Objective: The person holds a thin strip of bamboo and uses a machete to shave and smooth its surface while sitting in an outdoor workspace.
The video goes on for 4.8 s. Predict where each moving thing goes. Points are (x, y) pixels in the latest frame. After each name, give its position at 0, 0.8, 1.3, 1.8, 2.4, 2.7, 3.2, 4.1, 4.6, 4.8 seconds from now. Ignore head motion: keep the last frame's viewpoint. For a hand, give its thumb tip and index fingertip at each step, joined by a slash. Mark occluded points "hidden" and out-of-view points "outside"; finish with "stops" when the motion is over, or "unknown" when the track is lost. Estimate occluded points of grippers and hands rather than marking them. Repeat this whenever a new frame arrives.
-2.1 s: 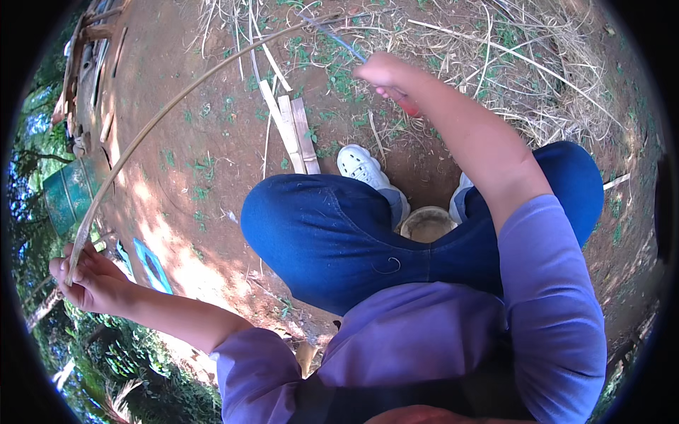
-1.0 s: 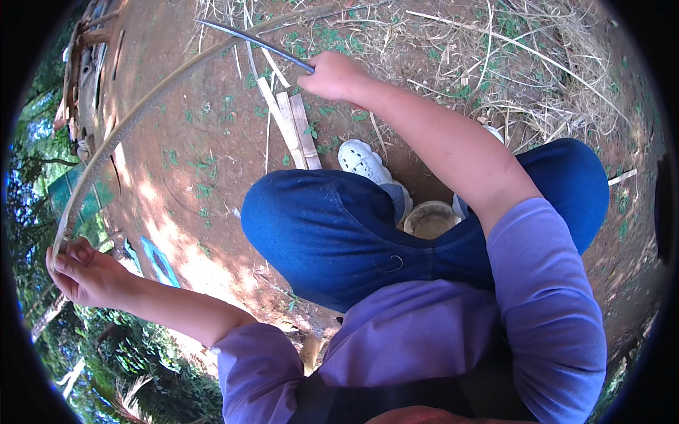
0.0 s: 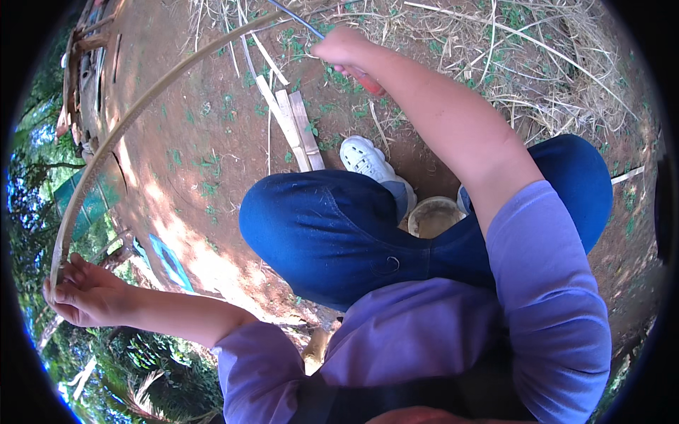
machete with red-orange handle: (316, 33) (378, 53) (484, 36) (503, 58) (404, 77) (342, 104) (369, 101) (345, 86) (391, 100) (365, 86)
thin bamboo strip: (159, 87) (157, 76) (164, 137) (175, 119) (188, 99) (174, 81) (158, 65) hidden hidden hidden
left hand: (57, 297)/(52, 279) (40, 287)/(33, 264) unknown
right hand: (319, 56)/(330, 61) (379, 67)/(382, 75) outside/(442, 10) (444, 13)/(462, 29) (404, 86)/(402, 92) (354, 127)/(347, 103) (373, 115)/(370, 97) (354, 104)/(350, 85) (386, 106)/(382, 99) (376, 103)/(370, 92)

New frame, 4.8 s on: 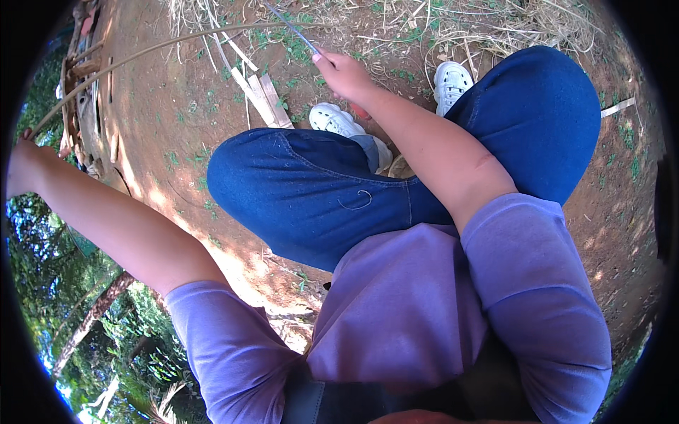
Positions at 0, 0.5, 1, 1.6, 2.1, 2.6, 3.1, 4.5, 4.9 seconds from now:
machete with red-orange handle: (311, 48) (353, 59) (315, 47) (334, 50) (346, 56) (317, 43) (307, 44) (331, 44) (323, 46)
right hand: (321, 58)/(319, 54) (347, 59)/(350, 64) (317, 54)/(315, 51) (334, 53)/(334, 57) (338, 56)/(336, 59) (318, 50)/(318, 54) (318, 54)/(317, 56) (332, 50)/(330, 55) (320, 52)/(319, 55)

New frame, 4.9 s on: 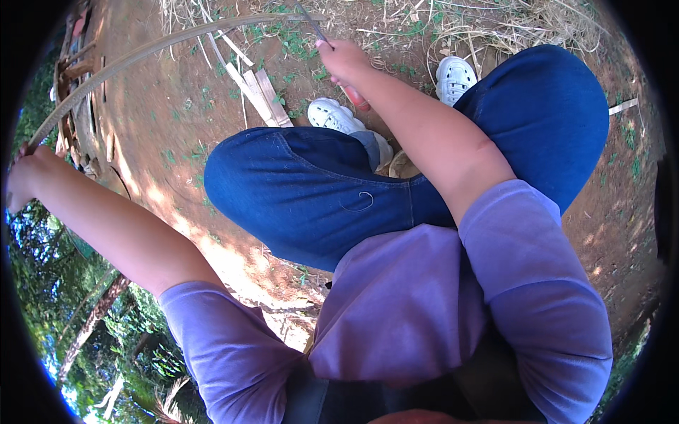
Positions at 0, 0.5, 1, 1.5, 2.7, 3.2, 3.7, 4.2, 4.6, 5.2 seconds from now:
machete with red-orange handle: (323, 39) (337, 39) (345, 38) (308, 36) (311, 34) (349, 44) (309, 45) (359, 44) outside outside
thin bamboo strip: hidden hidden hidden hidden hidden hidden hidden hidden (107, 64) (148, 11)
right hand: (320, 45)/(318, 48) (335, 43)/(340, 42) (340, 43)/(340, 59) (322, 43)/(324, 58) (315, 49)/(314, 52) (341, 47)/(342, 48) (324, 50)/(325, 57) (352, 48)/(356, 60) outside outside

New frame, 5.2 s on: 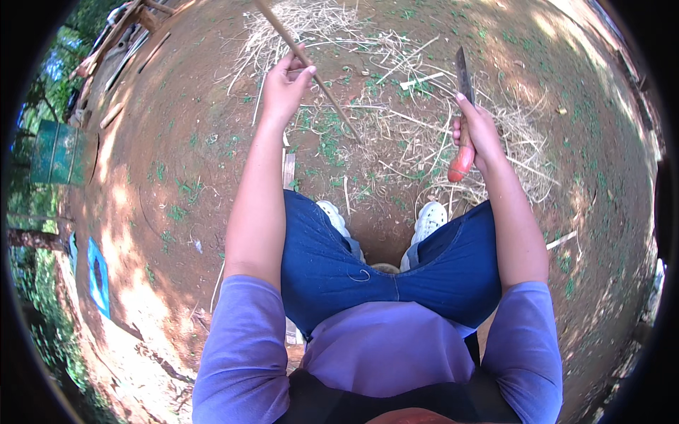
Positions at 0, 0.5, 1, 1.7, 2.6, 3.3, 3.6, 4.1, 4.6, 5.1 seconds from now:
machete with red-orange handle: (466, 106) (450, 102) (451, 106) (449, 109) (441, 109) (460, 80) (437, 80) (388, 95) (440, 68) (544, 79)
thin bamboo strip: (295, 50) (291, 50) (320, 63) (336, 63) (339, 72) (338, 68) (342, 66) (387, 105) (404, 101) (419, 104)
left hand: (312, 69)/(304, 50) (303, 55)/(305, 49) (310, 56)/(326, 48) (330, 64)/(339, 47) (338, 67)/(336, 42) (324, 57)/(339, 51) (328, 56)/(351, 43) (388, 91)/(398, 72) (402, 99)/(414, 81) (413, 116)/(425, 99)
right hand: (458, 95)/(458, 110) (448, 104)/(449, 120) (448, 105)/(448, 119) (446, 107)/(443, 118) (439, 109)/(440, 124) (439, 109)/(447, 87) (436, 134)/(441, 83) (425, 147)/(429, 121) (448, 116)/(454, 93) (548, 78)/(521, 72)

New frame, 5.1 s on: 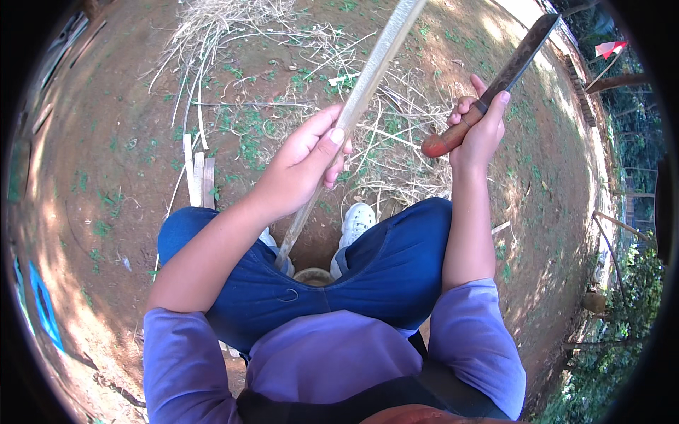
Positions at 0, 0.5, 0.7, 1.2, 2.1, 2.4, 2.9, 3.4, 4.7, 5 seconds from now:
machete with red-orange handle: (496, 90) (362, 74) (439, 77) (440, 80) (482, 102) (405, 114) (356, 124) (494, 125) (422, 280) (501, 201)
thin bamboo strip: (350, 114) (338, 96) (350, 108) (379, 122) (267, 70) (220, 64) (230, 70) (506, 82) (467, 265) (492, 273)
left hand: (341, 130)/(357, 107) (334, 114)/(343, 94) (348, 129)/(358, 112) (363, 159)/(364, 150) (288, 93)/(285, 83) (252, 67)/(247, 55) (264, 77)/(252, 57) (267, 120)/(253, 73) (281, 159)/(283, 141) (367, 175)/(369, 151)
right hand: (503, 90)/(469, 79) (387, 127)/(397, 92) (415, 115)/(412, 87) (386, 112)/(390, 110) (441, 96)/(443, 92) (385, 116)/(382, 110) (343, 143)/(352, 123) (482, 111)/(487, 112) (444, 270)/(440, 271) (501, 197)/(496, 191)

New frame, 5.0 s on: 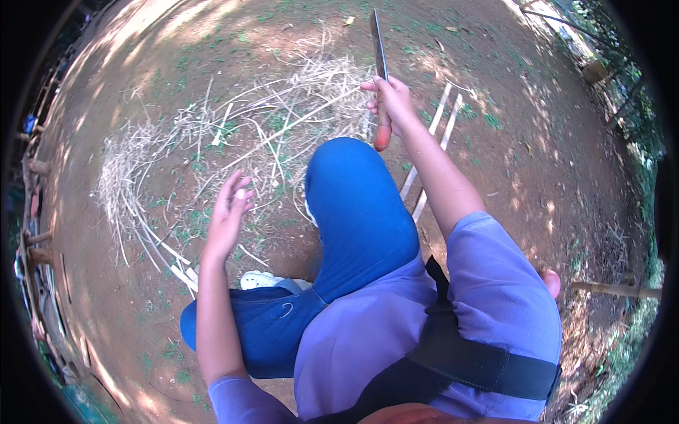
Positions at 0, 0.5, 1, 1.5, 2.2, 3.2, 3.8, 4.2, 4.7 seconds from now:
machete with red-orange handle: (383, 83) (181, 121) (242, 178) (228, 184) (228, 204) (196, 205) (182, 162) (237, 104) (246, 117)
thin bamboo strip: (194, 283) (194, 283) (194, 283) (194, 283) (194, 283) (194, 283) (194, 283) (249, 320) (234, 338)
left hand: (242, 188)/(238, 170) (223, 171)/(216, 167) (225, 204)/(221, 204) (213, 207)/(218, 200) (218, 219)/(218, 218) (207, 224)/(206, 227) (199, 214)/(189, 206) (256, 327)/(250, 334) (243, 355)/(242, 353)
right hand: (377, 81)/(372, 82) (187, 130)/(191, 115) (178, 272)/(186, 261) (181, 265)/(186, 256) (203, 316)/(209, 303) (212, 324)/(221, 321) (183, 139)/(187, 147) (228, 106)/(228, 113) (229, 119)/(232, 124)

